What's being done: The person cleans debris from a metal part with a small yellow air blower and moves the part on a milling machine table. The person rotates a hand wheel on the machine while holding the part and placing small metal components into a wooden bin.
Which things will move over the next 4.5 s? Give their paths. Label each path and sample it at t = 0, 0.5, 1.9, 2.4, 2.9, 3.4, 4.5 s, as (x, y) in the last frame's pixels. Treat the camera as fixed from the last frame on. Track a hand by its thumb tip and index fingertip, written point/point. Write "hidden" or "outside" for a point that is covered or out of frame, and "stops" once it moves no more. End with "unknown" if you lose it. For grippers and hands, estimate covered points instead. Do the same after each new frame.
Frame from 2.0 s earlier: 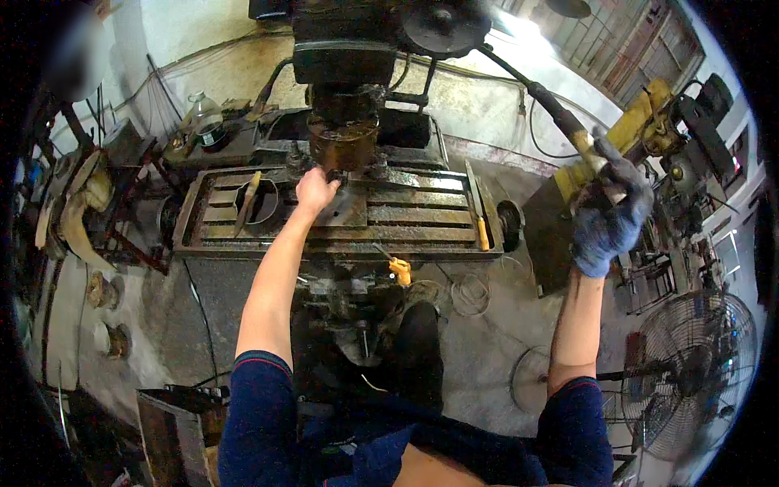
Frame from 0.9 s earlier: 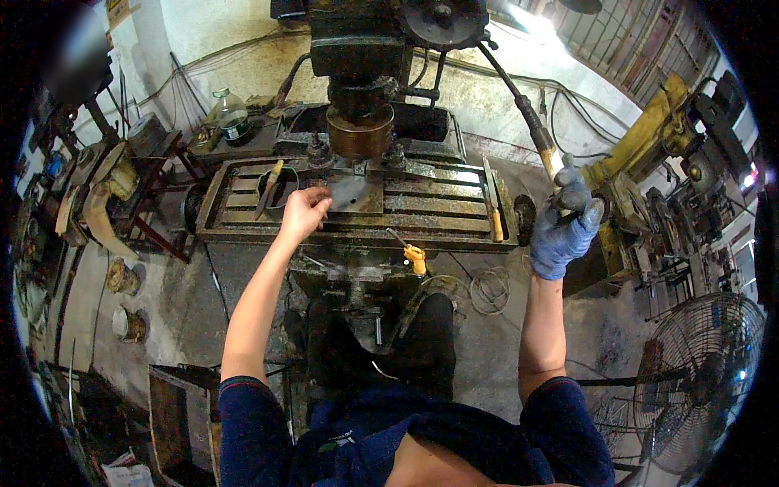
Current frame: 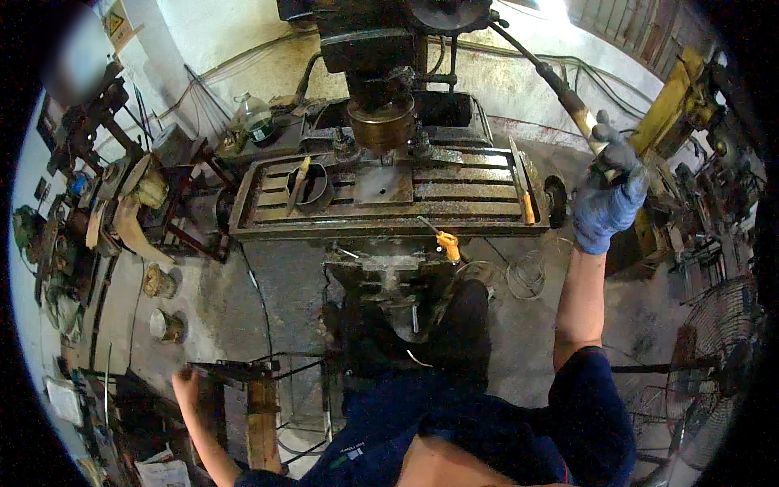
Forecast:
yellow air blow gun: (448, 243) (448, 243) (472, 233) (420, 190) (428, 297) (450, 216) (450, 243)
long feed lever with pipe handle: (572, 103) (583, 84) outside stops
small dark metal part: hidden hidden (202, 402) (242, 322) (351, 272) (386, 178) (387, 158)
left hand: (204, 362)/(196, 358) (252, 434)/(244, 431) (188, 401)/(189, 397) (229, 312)/(234, 309) (343, 259)/(347, 261) (391, 182)/(376, 179) (389, 165)/(378, 158)
right hand: (638, 177)/(607, 153) (667, 138)/(631, 106) (451, 247)/(460, 237) (425, 211)/(445, 209) (438, 315)/(461, 306) (444, 233)/(447, 223) (593, 107)/(600, 91)

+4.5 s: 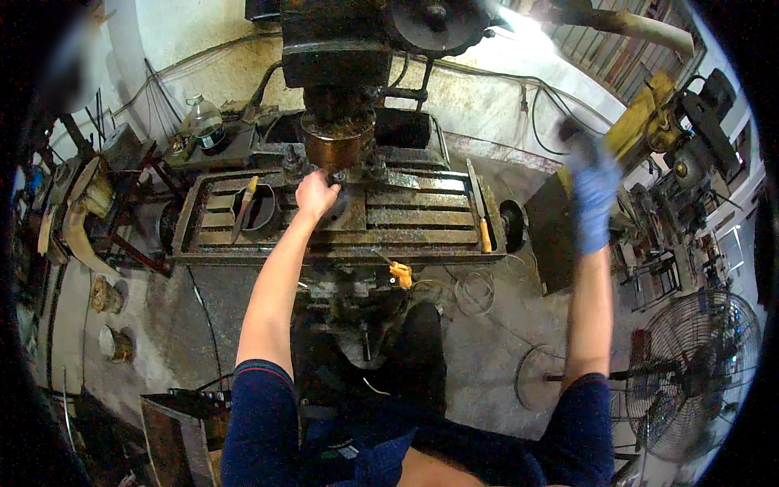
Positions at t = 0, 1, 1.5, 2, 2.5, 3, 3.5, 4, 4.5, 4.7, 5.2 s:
yellow air blow gun: (400, 273) (400, 273) (400, 273) (400, 273) (400, 273) (400, 273) (400, 273) (400, 273) (400, 273) (400, 273) (384, 255)
long feed lever with pipe handle: (604, 19) (565, 135) (566, 139) (556, 151) (537, 153) (540, 150) (556, 137) (576, 122) (568, 51) (562, 26) (562, 26)
left hand: (337, 186)/(326, 178) (341, 185)/(322, 185) (334, 191)/(326, 183) (225, 290)/(224, 273) (186, 472)/(185, 474) (227, 486)/(224, 486) (206, 422)/(201, 418) (181, 422)/(174, 421) (169, 399)/(163, 395) (184, 372)/(173, 367) (203, 352)/(187, 343)
right hand: (571, 143)/(578, 126) (625, 204)/(600, 175) (622, 204)/(595, 187) (604, 211)/(578, 185) (584, 219)/(557, 208) (591, 216)/(568, 216) (611, 201)/(589, 192) (633, 163)/(624, 154) (631, 124)/(636, 106) (455, 264)/(456, 261) (382, 275)/(397, 268)

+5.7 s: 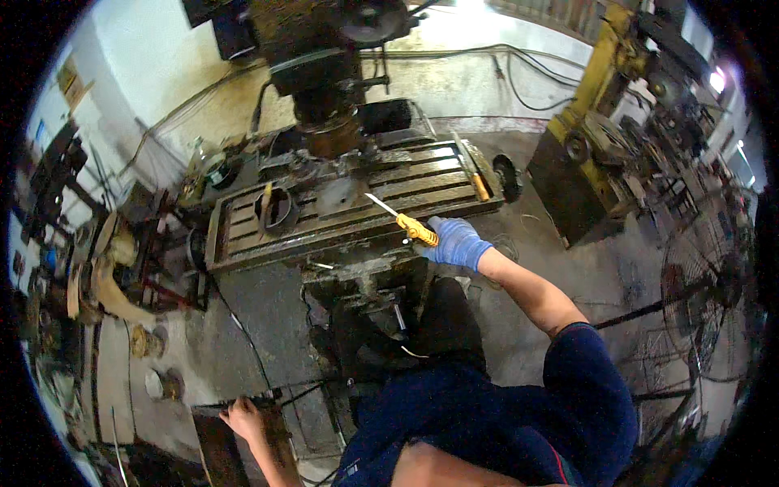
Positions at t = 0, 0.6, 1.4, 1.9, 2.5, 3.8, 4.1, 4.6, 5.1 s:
yellow air blow gun: (414, 228) (372, 192) (458, 340) (421, 351) (479, 310) (508, 339) (501, 322) (507, 327) (415, 339)
right hand: (419, 247)/(436, 232) (381, 215)/(397, 207) (479, 335)/(495, 325) (439, 345)/(452, 328) (494, 312)/(507, 298) (519, 339)/(532, 328) (514, 324)/(529, 312) (520, 333)/(536, 322) (431, 335)/(443, 320)

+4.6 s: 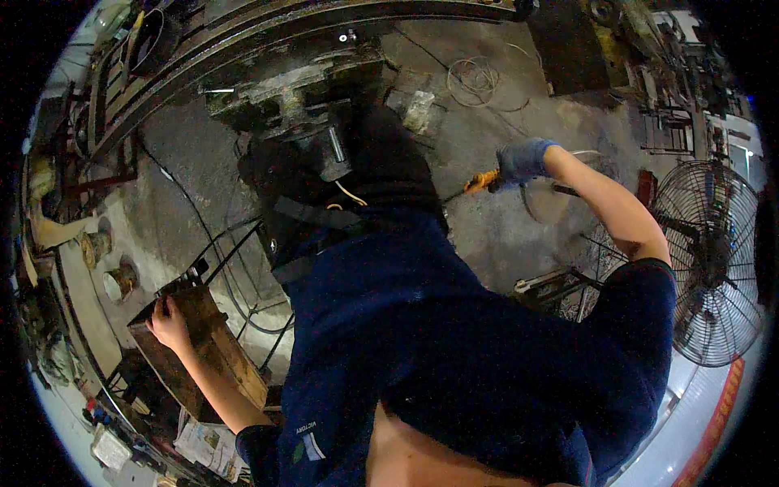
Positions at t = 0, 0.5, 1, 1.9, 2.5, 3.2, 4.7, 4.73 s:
yellow air blow gun: (480, 181) (349, 186) (313, 167) (329, 186) (387, 249) (309, 252) (381, 195) (381, 198)
right hand: (496, 195)/(518, 185) (371, 183)/(392, 160) (325, 176)/(347, 154) (348, 196)/(363, 168) (404, 249)/(394, 220) (325, 247)/(333, 214) (418, 195)/(420, 167) (413, 195)/(416, 167)

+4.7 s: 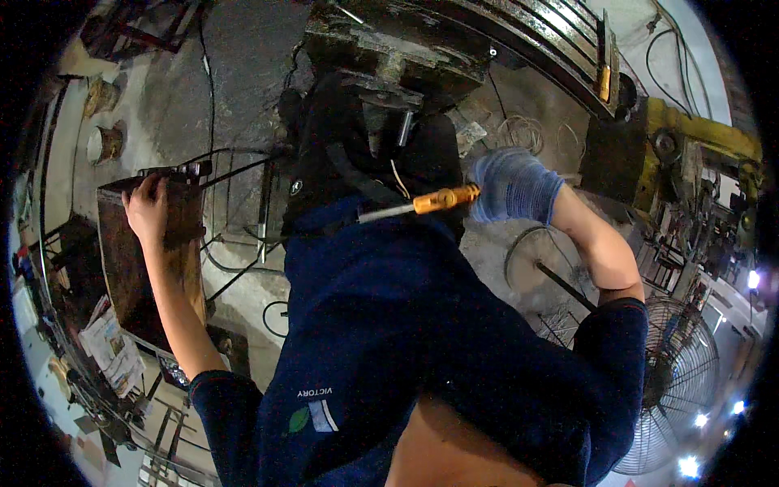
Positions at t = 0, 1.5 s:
yellow air blow gun: (441, 200) (497, 50)
left hand: (160, 181)/(151, 175) (128, 230)/(117, 217)
right hand: (472, 212)/(484, 190) (495, 69)/(510, 75)

